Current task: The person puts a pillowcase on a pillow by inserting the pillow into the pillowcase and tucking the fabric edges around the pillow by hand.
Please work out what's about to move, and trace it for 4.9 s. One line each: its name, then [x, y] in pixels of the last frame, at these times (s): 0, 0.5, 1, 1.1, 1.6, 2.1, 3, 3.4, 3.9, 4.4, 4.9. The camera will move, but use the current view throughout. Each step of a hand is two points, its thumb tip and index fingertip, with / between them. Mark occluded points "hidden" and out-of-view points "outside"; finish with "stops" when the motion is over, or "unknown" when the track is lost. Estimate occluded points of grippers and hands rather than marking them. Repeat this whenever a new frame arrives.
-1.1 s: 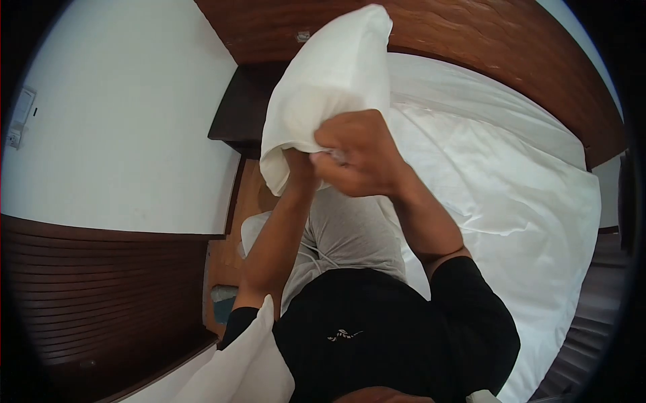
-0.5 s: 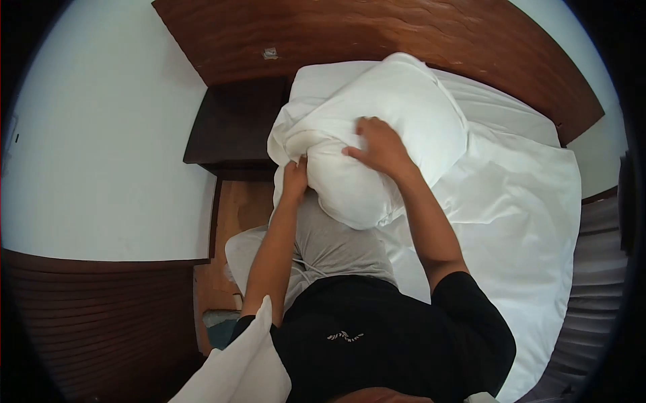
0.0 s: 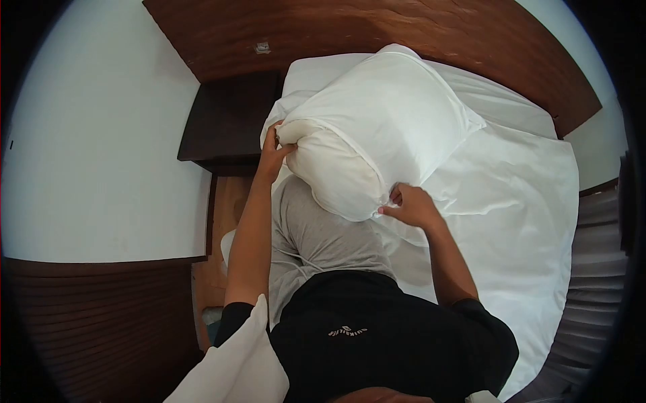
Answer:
white pillow in white pillowcase: [373, 131] [356, 118] [314, 105] [315, 104] [323, 107] [313, 116] [313, 103] [298, 100] [291, 96] [299, 98] [327, 111]
left hand: [296, 144]/[285, 123] [285, 148]/[272, 137] [241, 131]/[239, 126] [245, 123]/[242, 116] [287, 155]/[282, 157] [305, 162]/[300, 155] [301, 149]/[297, 152] [344, 125]/[354, 106] [341, 99]/[334, 101] [380, 134]/[374, 124] [382, 191]/[380, 181]
right hand: [381, 213]/[396, 199] [383, 186]/[389, 184] [345, 118]/[346, 108] [333, 124]/[338, 99] [358, 133]/[361, 121] [328, 191]/[337, 156] [347, 150]/[371, 119] [325, 153]/[336, 116] [311, 152]/[314, 118] [327, 132]/[330, 111] [404, 132]/[410, 118]

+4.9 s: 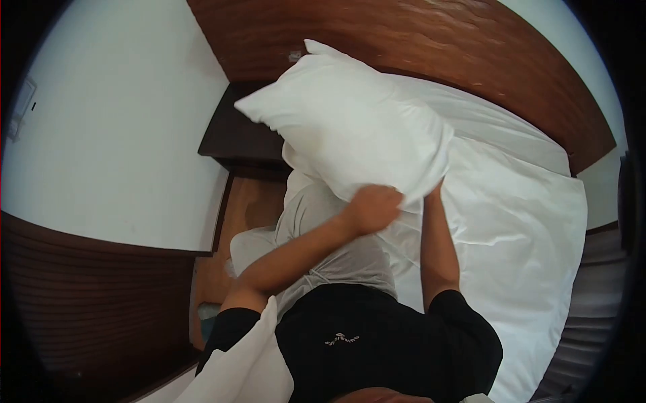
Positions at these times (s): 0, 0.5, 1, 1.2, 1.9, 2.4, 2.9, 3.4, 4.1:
white pillow in white pillowcase: [353, 128] [396, 152] [376, 148] [372, 147] [378, 154] [376, 150] [376, 148] [380, 128] [346, 151]
left hand: [397, 212]/[396, 202] [367, 132]/[367, 106] [365, 137]/[357, 111] [346, 136]/[335, 114] [292, 154]/[283, 145] [324, 142]/[313, 125] [297, 141]/[296, 152] [292, 114]/[293, 115] [210, 138]/[234, 130]
right hand: [424, 157]/[431, 144] [469, 168]/[465, 158] [392, 155]/[407, 126] unknown

